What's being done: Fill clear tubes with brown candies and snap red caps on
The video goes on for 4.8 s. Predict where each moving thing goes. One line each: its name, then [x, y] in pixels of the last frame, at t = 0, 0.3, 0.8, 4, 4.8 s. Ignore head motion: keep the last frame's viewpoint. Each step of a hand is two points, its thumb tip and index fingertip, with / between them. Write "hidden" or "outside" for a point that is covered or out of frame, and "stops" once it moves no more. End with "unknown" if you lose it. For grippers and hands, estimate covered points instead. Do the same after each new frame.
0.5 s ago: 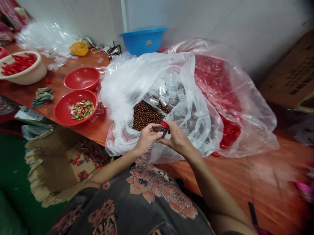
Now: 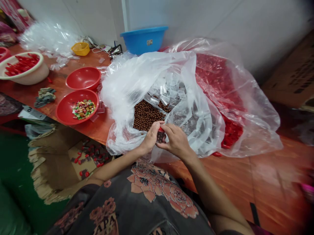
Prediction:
clear plastic tube: hidden hidden hidden [157, 112] [160, 120]
red plastic cap: hidden hidden hidden [238, 146] [179, 116]
left hand: [157, 123]/[164, 123] [154, 119]/[164, 122] [159, 120]/[165, 128] [158, 115]/[154, 109] [161, 124]/[164, 116]
right hand: [157, 141]/[160, 126] [172, 128]/[171, 125] [156, 141]/[160, 123] [251, 140]/[238, 136] [186, 116]/[187, 112]

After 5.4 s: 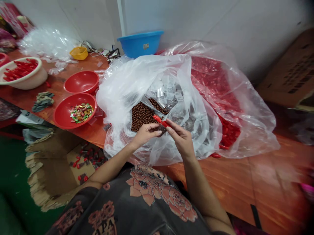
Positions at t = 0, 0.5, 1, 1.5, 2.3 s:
clear plastic tube: [161, 129] [164, 129] [162, 130] [162, 131] [153, 139]
red plastic cap: [161, 121] [164, 122] [163, 124] [162, 125] [155, 131]
left hand: [164, 133]/[166, 126] [163, 133]/[166, 125] [164, 133]/[167, 127] [163, 133]/[165, 128] [154, 125]/[159, 130]
right hand: [167, 128]/[166, 119] [173, 126]/[169, 123] [170, 127]/[165, 123] [158, 137]/[162, 121] [152, 144]/[156, 127]

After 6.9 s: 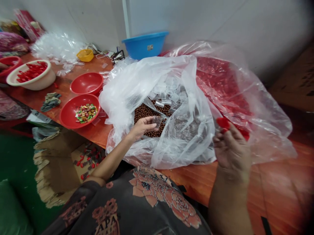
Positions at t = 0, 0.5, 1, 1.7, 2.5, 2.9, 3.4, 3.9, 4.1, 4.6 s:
clear plastic tube: [156, 122] [155, 124] [157, 128] [157, 130] [157, 131] [159, 133] [155, 137] [152, 138] [152, 139] [155, 141]
red plastic cap: [223, 123] [187, 121] [171, 119] [165, 122] [159, 126] [162, 129] [159, 131] [154, 132] [157, 132] [156, 134]
left hand: [157, 126]/[159, 119] [156, 125]/[158, 121] [157, 130]/[160, 124] [156, 133]/[159, 127] [157, 133]/[159, 127] [157, 136]/[160, 130] [155, 130]/[159, 131] [152, 126]/[159, 126] [152, 125]/[160, 126] [157, 123]/[163, 134]
right hand: [222, 132]/[224, 126] [181, 125]/[177, 120] [170, 122]/[169, 118] unknown

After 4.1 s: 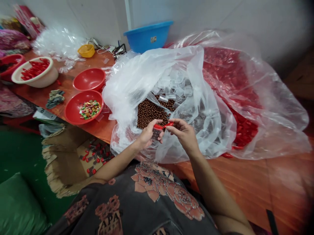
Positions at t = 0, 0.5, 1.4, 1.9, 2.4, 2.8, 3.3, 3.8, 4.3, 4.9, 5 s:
clear plastic tube: [156, 134] [160, 136] [111, 126] hidden hidden hidden hidden hidden hidden hidden hidden
red plastic cap: [161, 127] [160, 129] [112, 123] hidden hidden hidden hidden hidden hidden hidden hidden
clear plastic tube: hidden hidden hidden hidden [153, 102] [159, 117] [162, 111] [161, 119] [160, 124] stops
red plastic cap: hidden hidden hidden hidden hidden [242, 139] [243, 135] [188, 120] [164, 118] [163, 121] [162, 123]
left hand: [156, 119]/[164, 121] [161, 117]/[168, 129] [117, 124]/[113, 123] [156, 103]/[156, 106] [156, 105]/[157, 101] [155, 124]/[154, 119] [163, 118]/[157, 112] [161, 122]/[161, 117] [159, 130]/[161, 123] stops
right hand: [167, 126]/[167, 120] [155, 143]/[159, 123] unknown

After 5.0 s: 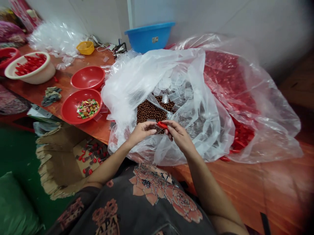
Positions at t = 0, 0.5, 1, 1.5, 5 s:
clear plastic tube: [158, 127] [161, 132] [159, 137] [162, 139] hidden
red plastic cap: [162, 125] [162, 126] [159, 129] [163, 131] hidden
left hand: [158, 131]/[160, 125] [161, 131]/[162, 125] [157, 122]/[163, 123] [157, 120]/[168, 128] [157, 127]/[159, 122]
right hand: [167, 125]/[162, 122] [156, 139]/[161, 121] [156, 143]/[158, 126] [157, 143]/[162, 123] unknown

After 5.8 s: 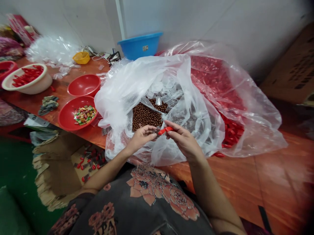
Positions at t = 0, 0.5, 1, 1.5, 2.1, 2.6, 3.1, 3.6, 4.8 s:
clear plastic tube: [156, 132] [159, 136] [158, 134] [158, 136] [155, 142] [155, 143] [155, 141] [155, 141] [155, 144]
red plastic cap: [165, 131] [163, 132] [157, 129] [156, 129] [153, 134] [154, 134] [155, 132] [154, 133] [152, 135]
left hand: [158, 135]/[158, 130] [159, 138]/[160, 133] [159, 138]/[160, 131] [157, 137]/[157, 132] [149, 127]/[158, 128] [152, 129]/[158, 128] [153, 126]/[157, 126] [153, 130]/[157, 126] [152, 129]/[156, 127]
right hand: [168, 131]/[165, 121] [168, 131]/[167, 123] [159, 140]/[162, 125] [155, 143]/[159, 127] [151, 147]/[154, 132] [149, 148]/[153, 132] [151, 145]/[155, 130] [155, 147]/[152, 130] [151, 149]/[153, 134]

